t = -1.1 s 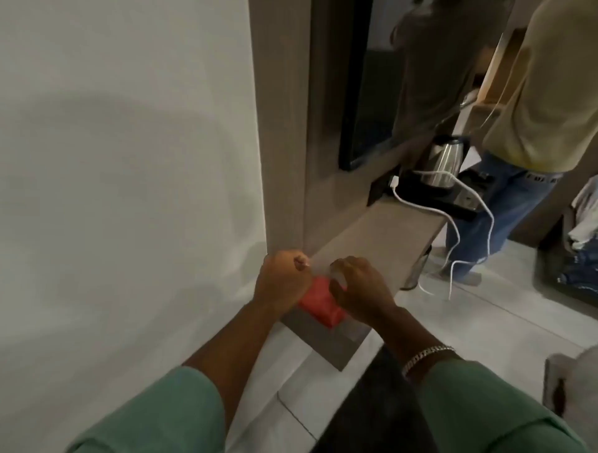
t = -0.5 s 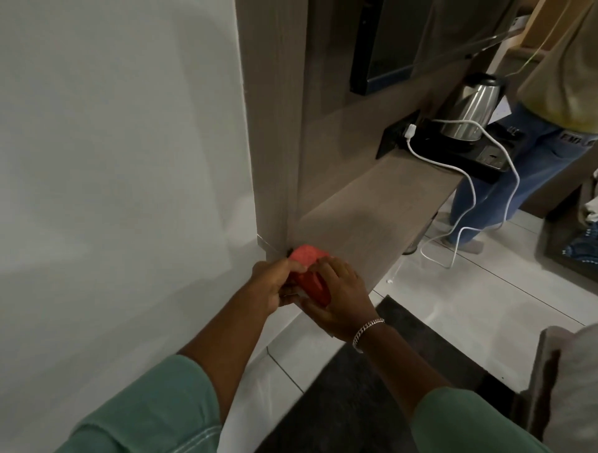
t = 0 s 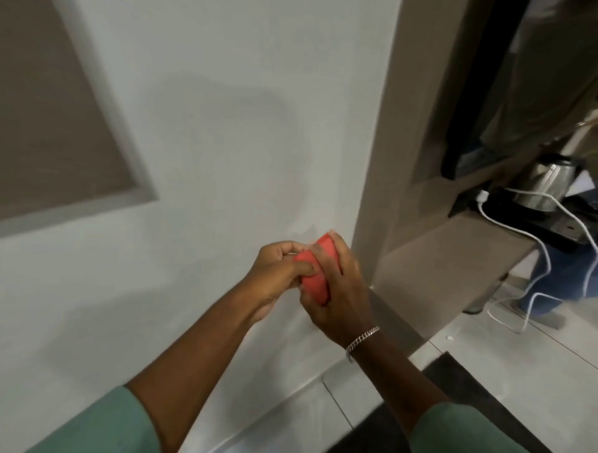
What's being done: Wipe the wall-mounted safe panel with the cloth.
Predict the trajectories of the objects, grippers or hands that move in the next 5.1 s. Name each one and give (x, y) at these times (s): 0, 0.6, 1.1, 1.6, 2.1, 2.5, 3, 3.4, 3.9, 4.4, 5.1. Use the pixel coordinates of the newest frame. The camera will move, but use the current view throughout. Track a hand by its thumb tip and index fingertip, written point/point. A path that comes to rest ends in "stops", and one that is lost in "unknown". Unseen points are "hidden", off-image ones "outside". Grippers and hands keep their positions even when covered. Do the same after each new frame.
red folded cloth: (317, 268) outside outside outside outside outside outside outside outside hidden outside
right hand: (293, 288)/(303, 240) outside outside outside outside outside outside outside outside unknown

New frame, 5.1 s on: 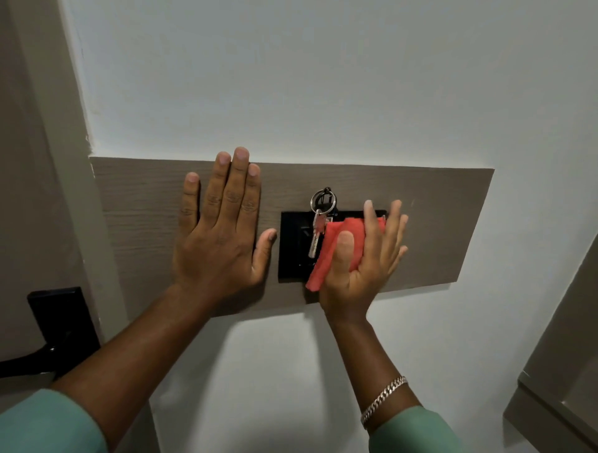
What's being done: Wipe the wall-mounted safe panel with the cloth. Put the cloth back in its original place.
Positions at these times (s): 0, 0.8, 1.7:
red folded cloth: (345, 247) (347, 259) (574, 379)
left hand: (268, 223)/(247, 161) (356, 288)/(339, 281) (571, 389)/(563, 383)
right hand: (347, 230)/(366, 204) (329, 274)/(350, 217) (587, 398)/(584, 386)

